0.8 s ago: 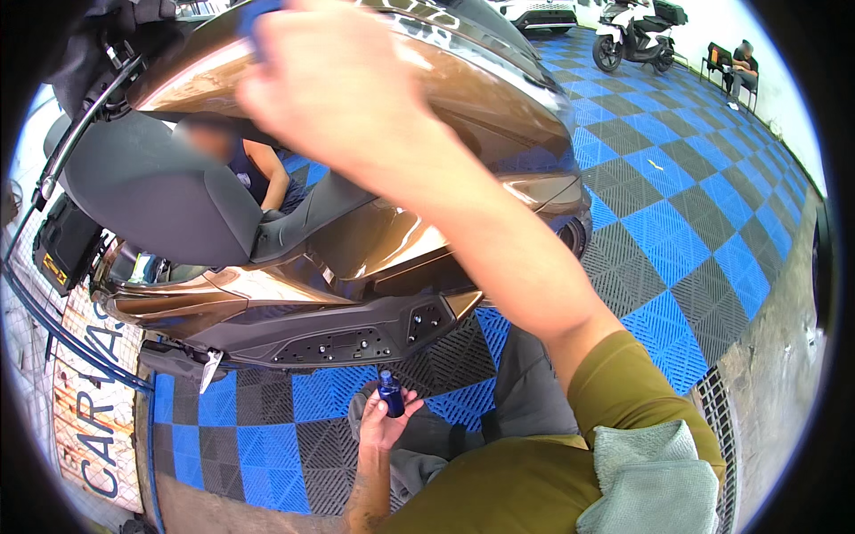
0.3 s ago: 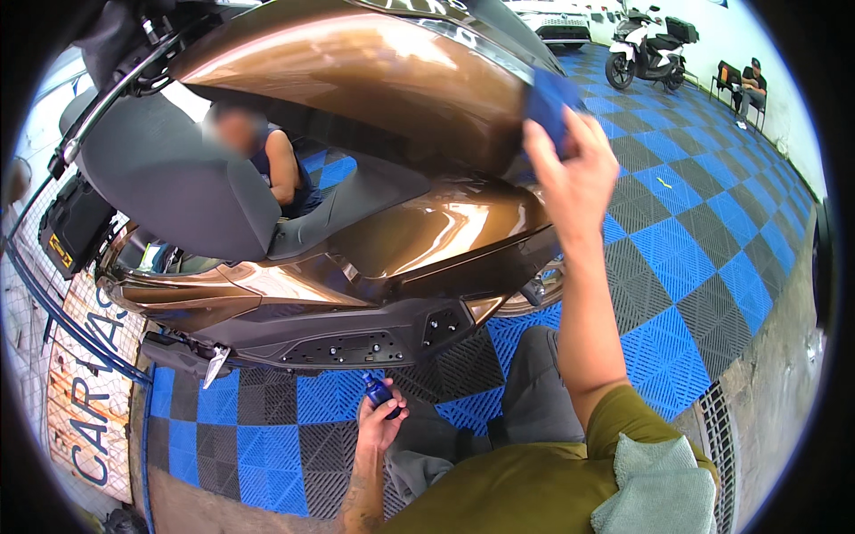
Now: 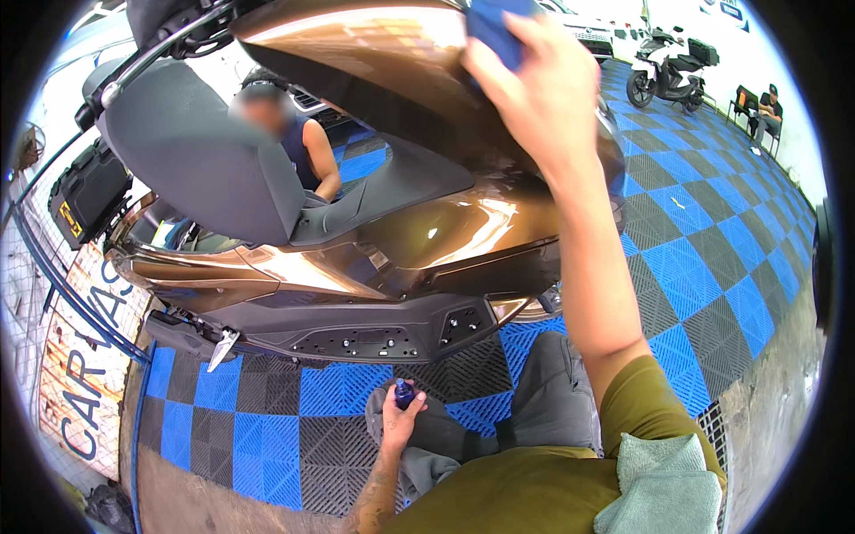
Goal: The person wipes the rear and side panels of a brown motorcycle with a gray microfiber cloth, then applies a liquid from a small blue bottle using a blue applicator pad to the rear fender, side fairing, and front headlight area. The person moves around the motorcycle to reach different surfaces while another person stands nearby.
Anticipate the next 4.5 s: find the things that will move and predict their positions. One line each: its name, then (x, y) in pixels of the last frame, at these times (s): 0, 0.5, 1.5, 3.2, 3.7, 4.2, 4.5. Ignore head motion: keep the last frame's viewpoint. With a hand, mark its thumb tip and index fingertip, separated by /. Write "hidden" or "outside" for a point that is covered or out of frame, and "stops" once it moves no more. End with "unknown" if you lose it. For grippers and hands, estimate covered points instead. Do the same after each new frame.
small blue bottle: (403, 394) (407, 397) (406, 387) (409, 363) stops
blue applicator pad: (497, 29) (321, 45) (616, 167) (582, 211) (606, 200) (614, 202) (612, 181)
left hand: (422, 395)/(413, 383) (425, 395)/(415, 386) (422, 387)/(414, 378) (421, 373)/(417, 365) stops
right hand: (467, 52)/(495, 21) (344, 79)/(352, 46) (594, 169)/(614, 160) (586, 226)/(596, 209) (604, 224)/(606, 210) (614, 223)/(609, 208) (610, 179)/(606, 176)

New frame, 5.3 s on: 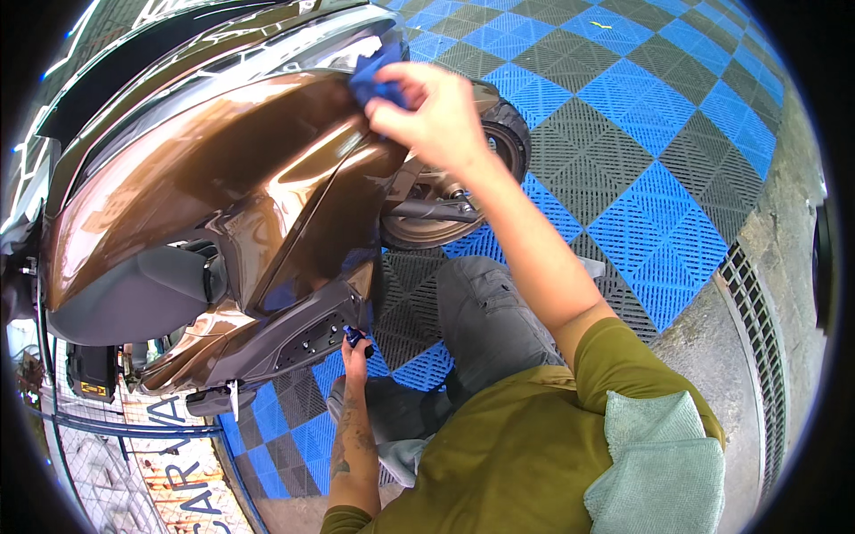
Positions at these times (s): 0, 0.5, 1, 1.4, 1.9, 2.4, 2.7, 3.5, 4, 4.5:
small blue bottle: (355, 338) (353, 347) (377, 361) (391, 352) (384, 304) (346, 336) (321, 341) (341, 327) stops
blue applicator pad: (377, 77) (370, 27) (362, 31) (377, 281) (433, 305) (445, 174) (422, 159) (392, 278) (389, 295) (389, 297)
left hand: (367, 340)/(362, 335) (367, 350)/(362, 341) (394, 370)/(380, 344) (405, 365)/(392, 336) (375, 320)/(391, 287) (361, 341)/(338, 311) (338, 350)/(305, 312) (348, 333)/(344, 314) (351, 335)/(352, 320) (351, 337)/(353, 320)
right hand: (378, 109)/(383, 83) (358, 50)/(371, 38) (346, 26)/(357, 29) (392, 274)/(376, 267) (437, 293)/(429, 299) (458, 169)/(446, 169) (423, 152)/(414, 147) (388, 283)/(384, 277) (387, 288)/(387, 286) (382, 302)/(388, 299)

